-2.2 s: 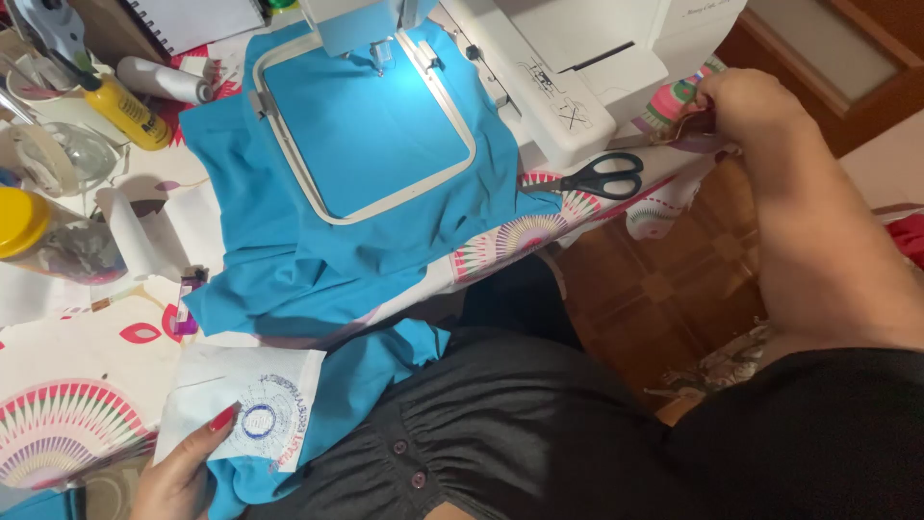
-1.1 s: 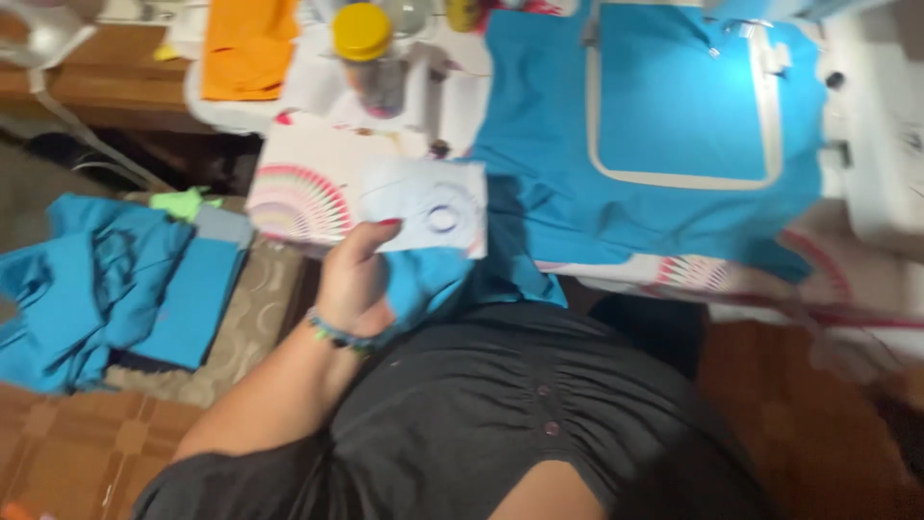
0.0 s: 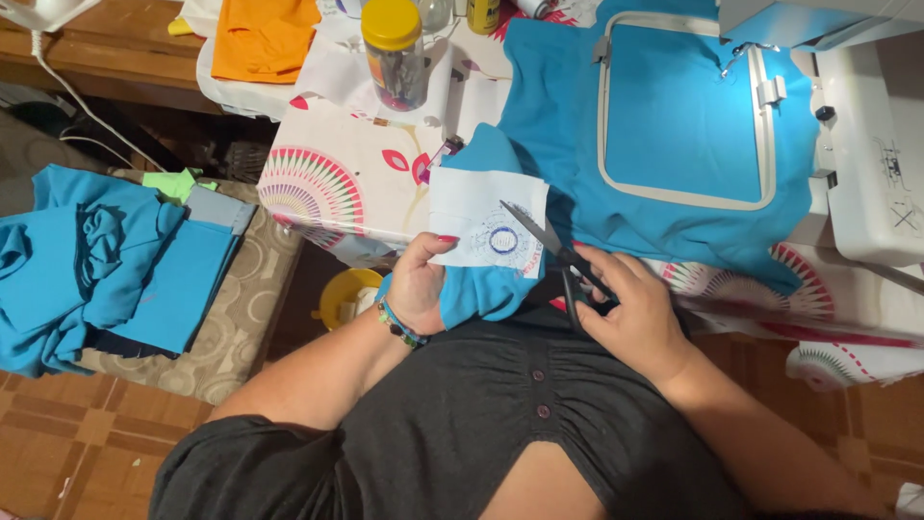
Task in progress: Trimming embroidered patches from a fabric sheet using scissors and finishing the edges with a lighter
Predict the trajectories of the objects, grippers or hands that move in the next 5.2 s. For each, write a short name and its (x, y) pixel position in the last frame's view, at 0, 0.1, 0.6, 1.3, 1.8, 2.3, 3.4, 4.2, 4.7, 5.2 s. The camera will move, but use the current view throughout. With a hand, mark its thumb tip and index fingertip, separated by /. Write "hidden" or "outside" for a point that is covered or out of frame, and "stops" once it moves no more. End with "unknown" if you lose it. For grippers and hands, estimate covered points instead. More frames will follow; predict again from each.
blue garment with embroidered patch: (484, 267) (483, 270) (485, 276) (483, 280) (485, 294) (482, 302) (505, 298) (509, 295) (506, 297) (496, 306)
black-handled scissors: (566, 257) (564, 257) (568, 269) (572, 271) (587, 285) (590, 295) (603, 298) (592, 293) (592, 293) (596, 305)
white backing offcut: (474, 196) (476, 197) (481, 201) (486, 203) (489, 216) (500, 227) (540, 230) (537, 219) (536, 219) (539, 234)
left hand: (446, 240)/(496, 215) (445, 240)/(495, 216) (445, 241)/(493, 216) (445, 244)/(487, 219) (455, 253)/(500, 240) (462, 261)/(501, 266) (531, 287)/(533, 238) (526, 252)/(542, 243) (527, 247)/(544, 238) (525, 274)/(542, 265)
right hand: (567, 296)/(578, 244) (570, 297)/(577, 245) (562, 309)/(573, 257) (569, 311)/(579, 259) (582, 324)/(589, 270) (603, 328)/(601, 284) (608, 341)/(614, 289) (587, 335)/(593, 276) (588, 333)/(592, 282) (596, 349)/(597, 295)

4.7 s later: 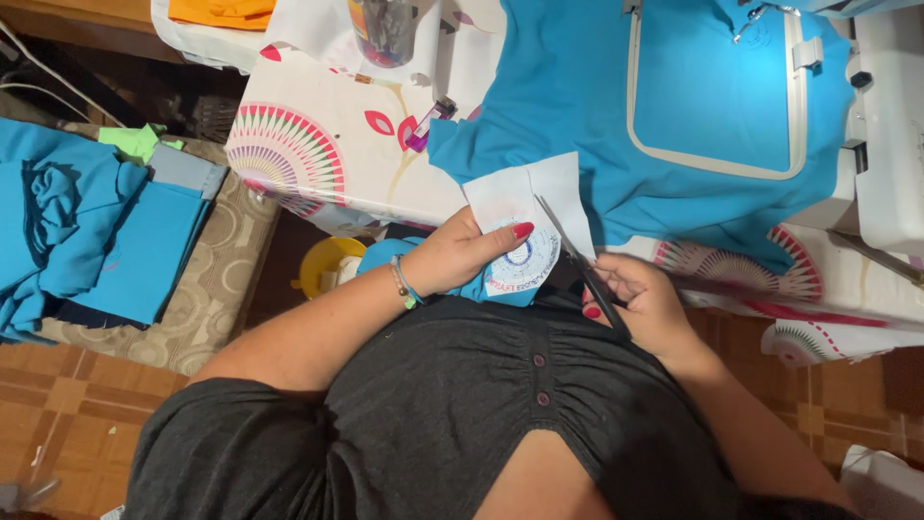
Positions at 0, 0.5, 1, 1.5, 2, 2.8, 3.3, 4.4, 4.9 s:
blue garment with embroidered patch: (502, 274) (492, 284) (496, 295) (493, 299) (503, 303) (508, 306) (505, 308) (504, 312) (505, 300)
black-handled scissors: (585, 269) (588, 281) (586, 290) (589, 291) (607, 299) (588, 295) (596, 300) (587, 294) (565, 271)
white backing offcut: (537, 192) (540, 209) (551, 229) (550, 243) (567, 255) (571, 252) (570, 263) (566, 266) (551, 240)
left hand: (526, 222)/(545, 213) (524, 252)/(541, 242) (535, 270)/(547, 269) (529, 278)/(541, 274) (532, 291)/(547, 257) (538, 280)/(551, 281) (532, 294)/(532, 303) (529, 299)/(536, 305) (529, 283)/(540, 274)
right hand: (583, 311)/(589, 258) (591, 328)/(594, 272) (583, 336)/(586, 276) (609, 338)/(603, 283) (622, 346)/(616, 289) (596, 342)/(591, 277) (613, 352)/(606, 297) (612, 330)/(596, 285) (584, 317)/(567, 261)

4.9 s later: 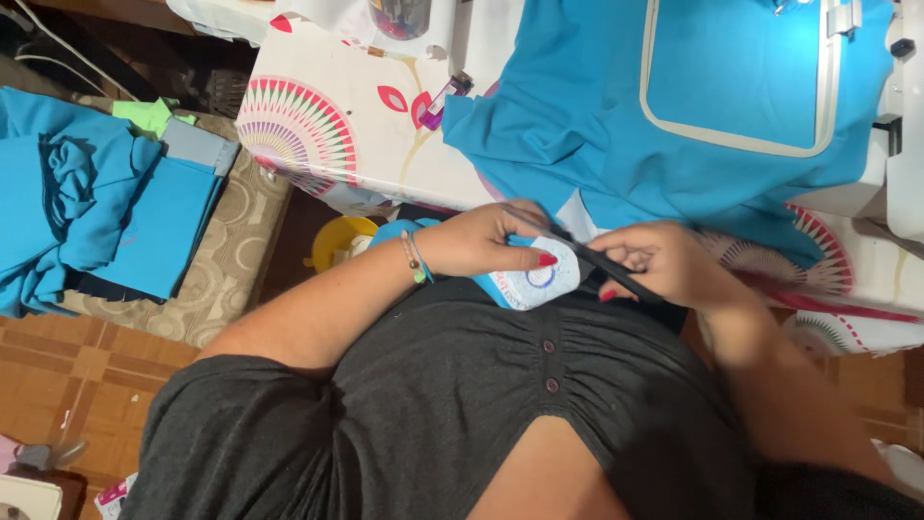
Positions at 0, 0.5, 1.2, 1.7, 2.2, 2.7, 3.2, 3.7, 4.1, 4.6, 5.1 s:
blue garment with embroidered patch: (523, 282) (513, 267) (523, 246) (525, 246) (511, 245) (506, 248) (428, 240) (416, 266) (399, 203) (435, 243) (441, 246)
black-handled scissors: (585, 253) (576, 231) (596, 228) (622, 220) (623, 209) (611, 215) (511, 175) (425, 165) (482, 124) (549, 233) (534, 244)
white backing offcut: (573, 220) (569, 210) (527, 122) (130, 36) (336, 234) (346, 253) (346, 253) hidden hidden hidden hidden
left hand: (548, 264)/(560, 256) (530, 259)/(550, 222) (516, 213)/(513, 101) (155, 54)/outside (336, 241)/(328, 229) (338, 251)/(343, 244) (380, 272)/(380, 185) (456, 242)/(439, 257) (377, 199)/(395, 173) (445, 238)/(444, 202) (438, 234)/(447, 213)
right hand: (603, 301)/(587, 243) (571, 275)/(575, 216) (566, 258)/(585, 214) (590, 258)/(597, 229) (583, 249)/(593, 223) (571, 250)/(581, 217) (485, 242)/(490, 184) (446, 207)/(416, 150) (488, 179)/(487, 106) (555, 278)/(560, 218) (546, 288)/(545, 235)

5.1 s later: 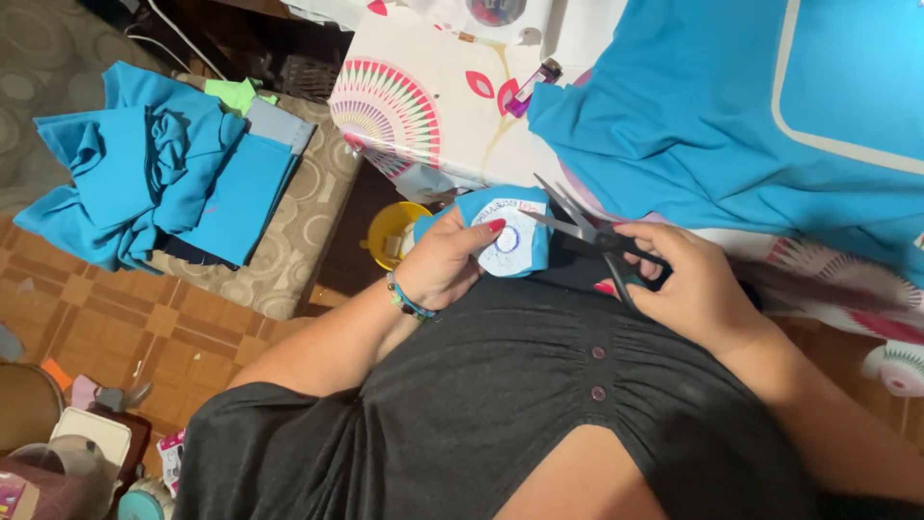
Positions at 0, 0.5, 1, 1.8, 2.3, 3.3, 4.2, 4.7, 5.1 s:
blue garment with embroidered patch: (505, 234) (503, 235) (507, 235) (506, 242) (501, 235) (462, 227) (493, 225) (494, 227) (500, 222)
black-handled scissors: (599, 238) (586, 239) (585, 237) (596, 248) (649, 208) (564, 143) stops
left hand: (504, 222)/(514, 202) (496, 229)/(512, 199) (499, 235)/(517, 200) (500, 241)/(519, 213) (490, 230)/(511, 195) (444, 169)/(466, 159) (465, 189)/(483, 173) stops
right hand: (607, 284)/(611, 230) (614, 281)/(602, 225) (611, 277)/(597, 224) (619, 282)/(602, 233) (638, 249)/(665, 199) (514, 214)/(527, 190) (550, 201)/(557, 185) (555, 208)/(560, 205) (617, 177)/(615, 175)

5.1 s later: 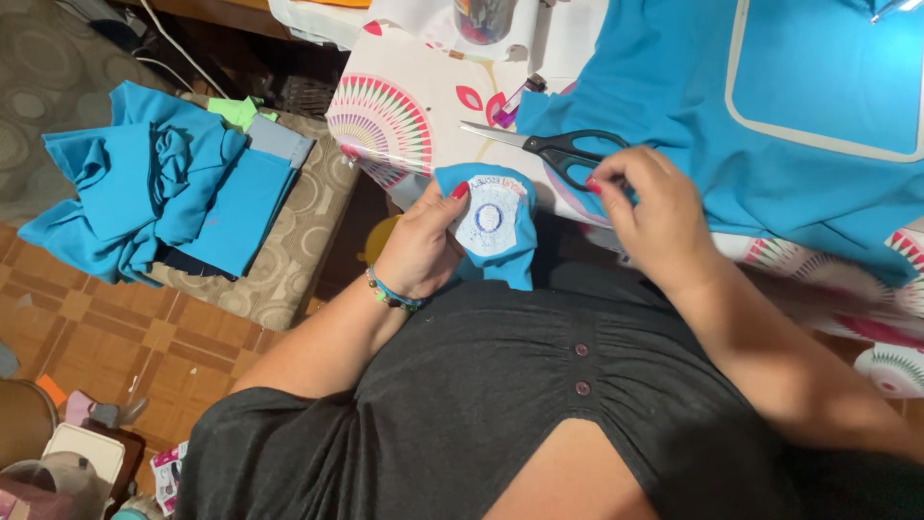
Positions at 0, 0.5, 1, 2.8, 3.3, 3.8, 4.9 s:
blue garment with embroidered patch: (491, 224) (471, 200) (464, 191) (391, 145) (386, 139) (382, 134) (399, 122)
black-handled scissors: (550, 149) (547, 147) (605, 205) (587, 153) (565, 182) stops
left hand: (459, 187)/(476, 174) (449, 182)/(448, 155) (437, 191)/(457, 156) (375, 167)/(367, 163) unknown
right hand: (599, 179)/(597, 177) (601, 166)/(591, 139) (614, 248)/(609, 189) (591, 209)/(593, 211) (810, 303)/(812, 304) (821, 248)/(842, 243) (702, 221)/(700, 210)

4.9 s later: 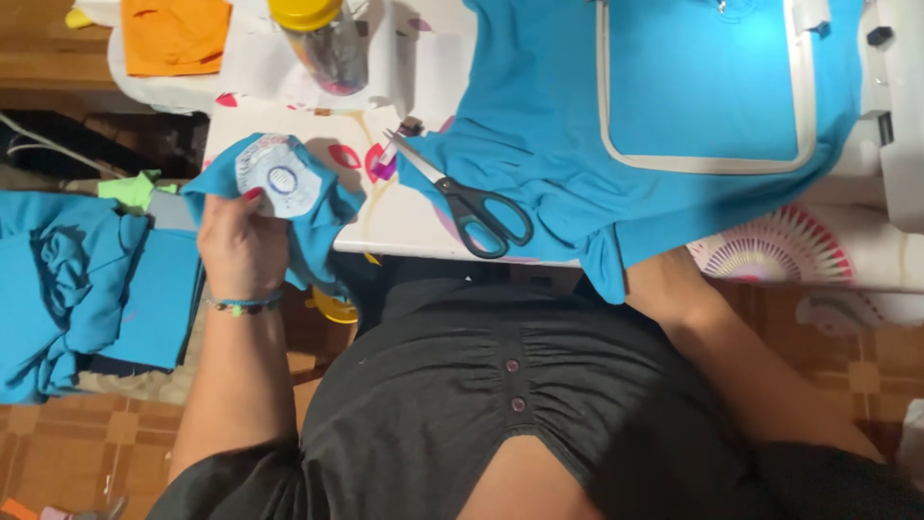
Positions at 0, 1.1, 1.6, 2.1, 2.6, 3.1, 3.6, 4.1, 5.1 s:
purple lighter: (394, 150) (394, 150) (386, 146) (366, 164) (360, 129) (369, 163) (365, 170) (366, 170) (386, 125)
left hand: (255, 193)/(243, 161) (281, 198)/(273, 173) (292, 191)/(276, 166) (297, 198)/(273, 174) (316, 197)/(284, 172) (310, 209)/(292, 183) (321, 211)/(307, 189) (324, 213)/(323, 202) (323, 204)/(298, 176)
right hand: (610, 241)/(606, 230) (378, 171)/(366, 159) (369, 170)/(380, 150) (377, 175)/(347, 143) (368, 131)/(337, 107) (362, 143)/(358, 144) (358, 152)/(358, 157) (357, 152)/(357, 160) (356, 132)/(374, 110)

